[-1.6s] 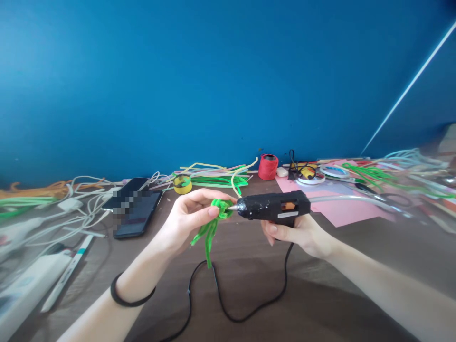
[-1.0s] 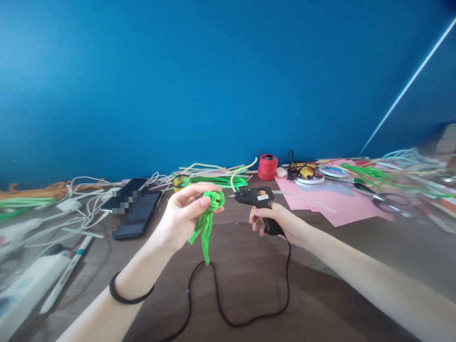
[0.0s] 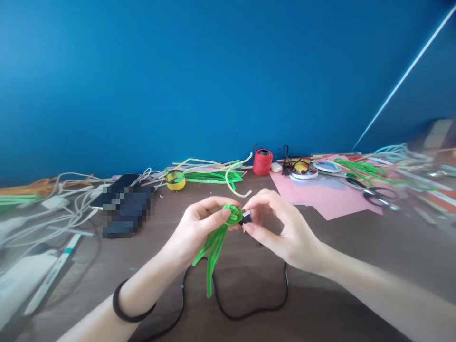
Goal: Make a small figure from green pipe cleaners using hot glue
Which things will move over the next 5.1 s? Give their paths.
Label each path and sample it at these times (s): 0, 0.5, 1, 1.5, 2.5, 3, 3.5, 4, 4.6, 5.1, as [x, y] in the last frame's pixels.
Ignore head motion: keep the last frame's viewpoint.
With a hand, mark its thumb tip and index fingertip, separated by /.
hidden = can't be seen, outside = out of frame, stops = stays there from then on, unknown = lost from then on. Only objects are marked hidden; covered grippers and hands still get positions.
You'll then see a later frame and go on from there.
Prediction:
green pipe cleaner figure: [222, 231] [223, 250] [231, 261] [232, 265] [231, 239] [232, 238] [231, 237] [233, 240] [228, 240] [228, 239]
left hand: [234, 210]/[238, 206] [246, 224]/[245, 224] [255, 241]/[252, 236] [257, 243]/[255, 240] [244, 223]/[240, 221] [245, 223]/[240, 221] [245, 220]/[236, 218] [249, 226]/[240, 216] [245, 222]/[246, 213] [243, 217]/[249, 208]
right hand: [247, 225]/[245, 214] [243, 226]/[248, 224] [247, 248]/[248, 233] [255, 255]/[249, 239] [249, 234]/[246, 217] [248, 229]/[246, 216] [249, 225]/[254, 218] [249, 223]/[252, 214] [247, 224]/[241, 218] [248, 224]/[243, 218]

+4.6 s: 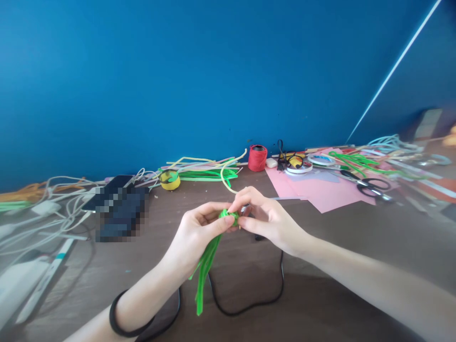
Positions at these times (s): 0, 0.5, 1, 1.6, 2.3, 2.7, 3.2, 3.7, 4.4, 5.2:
green pipe cleaner figure: [218, 237] [219, 236] [218, 236] [222, 231] [228, 224] [228, 224] [229, 228] [231, 229] [230, 228] [232, 239]
left hand: [236, 218]/[237, 209] [233, 213]/[239, 204] [234, 213]/[241, 209] [232, 213]/[237, 207] [232, 223]/[236, 212] [232, 221]/[238, 212] [234, 217]/[230, 203] [233, 225]/[230, 218] [236, 226]/[231, 217] [235, 225]/[232, 220]
right hand: [238, 221]/[231, 215] [239, 221]/[234, 214] [239, 222]/[234, 214] [236, 228]/[243, 207] [237, 226]/[244, 209] [237, 224]/[243, 209] [235, 222]/[227, 203] [238, 229]/[225, 203] [236, 230]/[225, 202] [238, 232]/[227, 209]

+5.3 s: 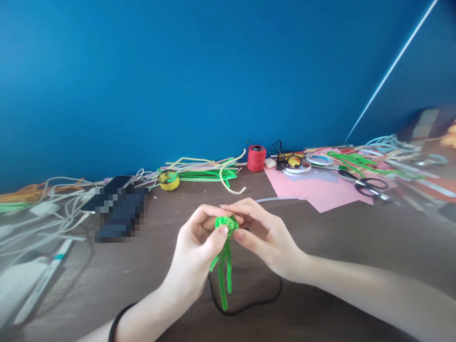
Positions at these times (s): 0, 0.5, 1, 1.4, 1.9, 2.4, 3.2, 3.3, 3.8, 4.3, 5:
left hand: [230, 225]/[228, 221] [229, 226]/[233, 223] [231, 228]/[238, 224] [234, 228]/[241, 227] [236, 229]/[240, 226] [236, 228]/[240, 229] [238, 228]/[239, 226] [239, 228]/[239, 226] [235, 229]/[241, 221] [232, 221]/[240, 216] [230, 220]/[238, 219]
right hand: [234, 235]/[224, 210] [238, 239]/[231, 215] [239, 241]/[231, 225] [238, 240]/[230, 229] [237, 239]/[231, 229] [236, 240]/[230, 229] [236, 238]/[231, 216] [237, 238]/[230, 216] [238, 233]/[230, 212] [239, 227]/[228, 208] [238, 228]/[228, 211]

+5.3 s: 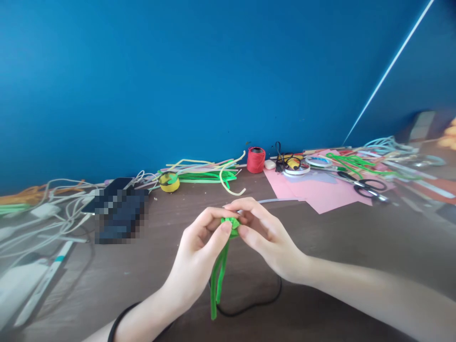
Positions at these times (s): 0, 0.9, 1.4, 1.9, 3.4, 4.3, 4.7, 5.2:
green pipe cleaner figure: [226, 243] [226, 244] [225, 244] [220, 242] [218, 239] [221, 245] [222, 245] [216, 239]
left hand: [232, 220]/[237, 221] [232, 218]/[234, 220] [233, 218]/[234, 218] [223, 209]/[230, 210] [226, 216]/[229, 213] [224, 211]/[237, 216] [226, 215]/[240, 217] [219, 207]/[227, 208]
right hand: [237, 229]/[227, 212] [237, 229]/[227, 212] [235, 229]/[226, 210] [241, 225]/[228, 209] [243, 228]/[229, 226] [239, 237]/[232, 212] [239, 238]/[232, 211] [246, 217]/[236, 206]

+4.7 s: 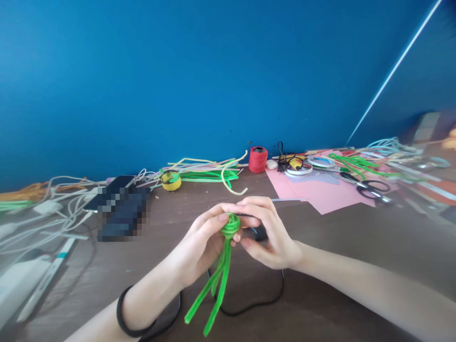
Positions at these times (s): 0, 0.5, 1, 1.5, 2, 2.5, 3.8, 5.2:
green pipe cleaner figure: [227, 243] [221, 237] [208, 230] [211, 218] [222, 194] [220, 195] [212, 187] [217, 182]
left hand: [231, 213]/[245, 215] [223, 205]/[232, 206] [213, 195]/[216, 199] [215, 182]/[223, 187] [224, 152]/[238, 166] [224, 172]/[241, 165] [216, 169]/[225, 152] [226, 180]/[230, 194]
right hand: [243, 237]/[237, 209] [250, 216]/[240, 205] [246, 213]/[244, 212] [252, 201]/[249, 201] [268, 129]/[263, 127] [240, 167]/[227, 166] [211, 185]/[221, 191] [235, 161]/[222, 157]

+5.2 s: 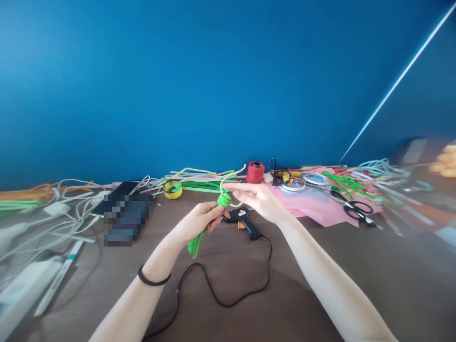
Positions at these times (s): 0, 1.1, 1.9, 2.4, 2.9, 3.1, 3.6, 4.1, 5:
green pipe cleaner figure: [218, 209] [225, 208] [219, 215] [214, 214] [214, 214] [213, 214] [214, 214] [214, 218] [214, 213]
left hand: [226, 207]/[229, 218] [227, 208]/[227, 224] [226, 206]/[231, 213] [221, 200]/[226, 210] [219, 198]/[223, 214] [219, 198]/[220, 213] [218, 198]/[221, 216] [220, 200]/[226, 218] [218, 197]/[222, 215]
right hand: [235, 194]/[223, 187] [232, 208]/[224, 202] [230, 213]/[219, 200] [226, 213]/[216, 194] [224, 206]/[215, 194] [225, 207]/[215, 191] [226, 207]/[217, 196] [228, 209]/[223, 204] [231, 201]/[223, 190]

